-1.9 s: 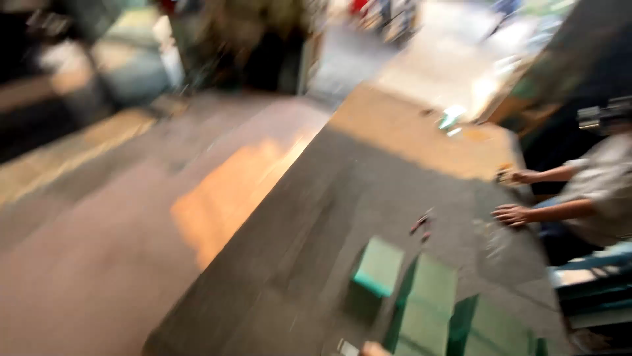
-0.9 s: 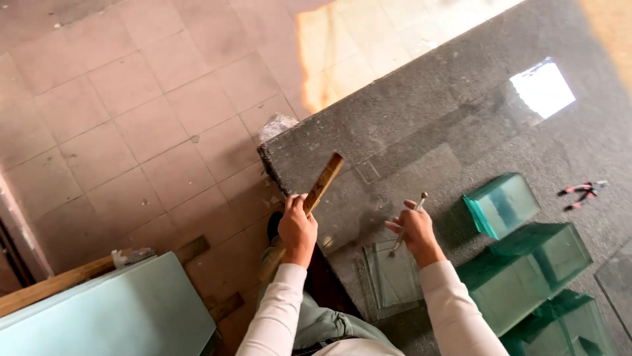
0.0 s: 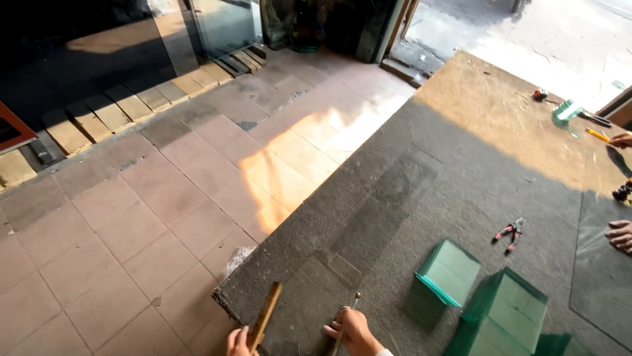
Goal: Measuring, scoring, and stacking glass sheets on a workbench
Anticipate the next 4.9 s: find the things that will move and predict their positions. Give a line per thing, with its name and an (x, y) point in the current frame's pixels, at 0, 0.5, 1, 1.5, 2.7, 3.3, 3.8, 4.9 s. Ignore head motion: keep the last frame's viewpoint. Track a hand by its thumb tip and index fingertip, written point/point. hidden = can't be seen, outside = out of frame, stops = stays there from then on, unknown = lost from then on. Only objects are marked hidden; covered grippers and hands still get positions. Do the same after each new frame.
wooden ruler: (264, 318) (243, 335) outside (264, 342) outside outside outside outside
pen-style glass cutter: (346, 324) (354, 348) outside (363, 344) (288, 305) (309, 339) outside outside
left hand: (252, 349)/(247, 329) (264, 351)/(262, 355) outside outside (241, 342)/outside outside outside outside
right hand: (342, 315)/(341, 316) (347, 340)/(344, 317) outside/(368, 338) (364, 330)/(354, 335) (274, 306)/(273, 310) (294, 333)/(297, 340) outside outside

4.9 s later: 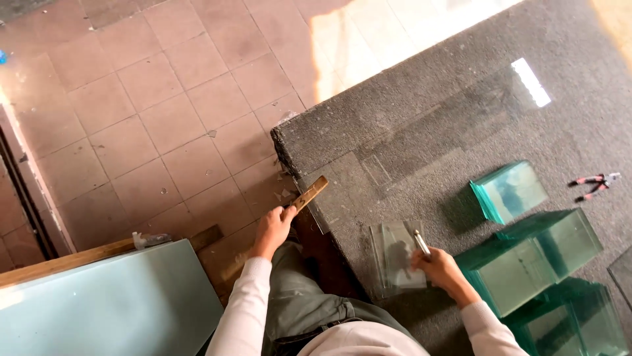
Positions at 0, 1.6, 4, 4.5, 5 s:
wooden ruler: (298, 203) (301, 244) hidden hidden (319, 193)
pen-style glass cutter: (421, 243) (383, 221) (433, 251) (432, 270) (420, 250)
left hand: (298, 209)/(287, 222) (331, 223)/(317, 239) unknown
right hand: (414, 261)/(415, 264) (368, 211)/(372, 217) (430, 257)/(437, 275) (427, 275)/(432, 292) (418, 252)/(412, 266)

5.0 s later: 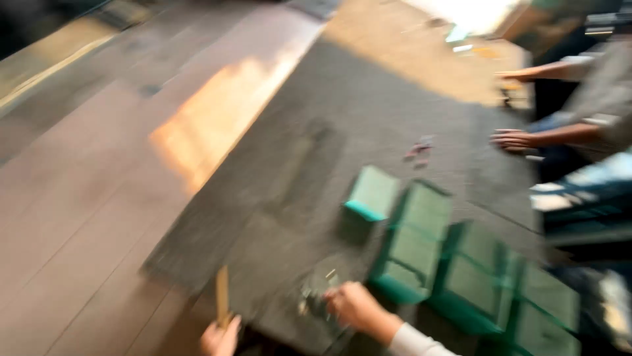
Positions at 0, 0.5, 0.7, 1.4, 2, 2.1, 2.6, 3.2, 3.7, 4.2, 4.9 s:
wooden ruler: (222, 300) (185, 318) (173, 339) (168, 343) outside outside (196, 326) (238, 352) (180, 340) (172, 340) (193, 349)
pen-style glass cutter: (331, 295) (227, 243) (221, 247) (222, 266) (288, 300) (285, 296) (342, 317) (332, 306) (336, 274) (221, 247) (252, 275)
left hand: (242, 316)/(235, 320) (181, 327)/(186, 344) (185, 313)/(180, 326) (187, 304)/(181, 322) (247, 337)/outside (255, 340)/outside (212, 335)/(212, 335) outside (192, 308)/(192, 326) (191, 302)/(185, 317) (214, 308)/(209, 330)
right hand: (328, 299)/(334, 312) (214, 242)/(218, 249) (206, 255)/(209, 252) (208, 273)/(211, 270) (272, 302)/(275, 304) (274, 300)/(279, 302) (333, 318)/(322, 331) (331, 327)/(334, 332) (322, 281)/(323, 292) (208, 255)/(211, 253) (239, 279)/(243, 279)

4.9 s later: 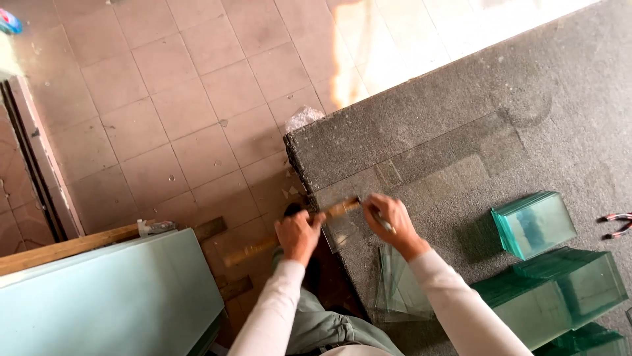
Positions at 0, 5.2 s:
wooden ruler: (294, 231) (160, 258)
pen-style glass cutter: (379, 219) (310, 349)
left hand: (327, 216)/(311, 226) (175, 247)/(178, 257)
right hand: (366, 212)/(369, 215) (308, 344)/(305, 353)

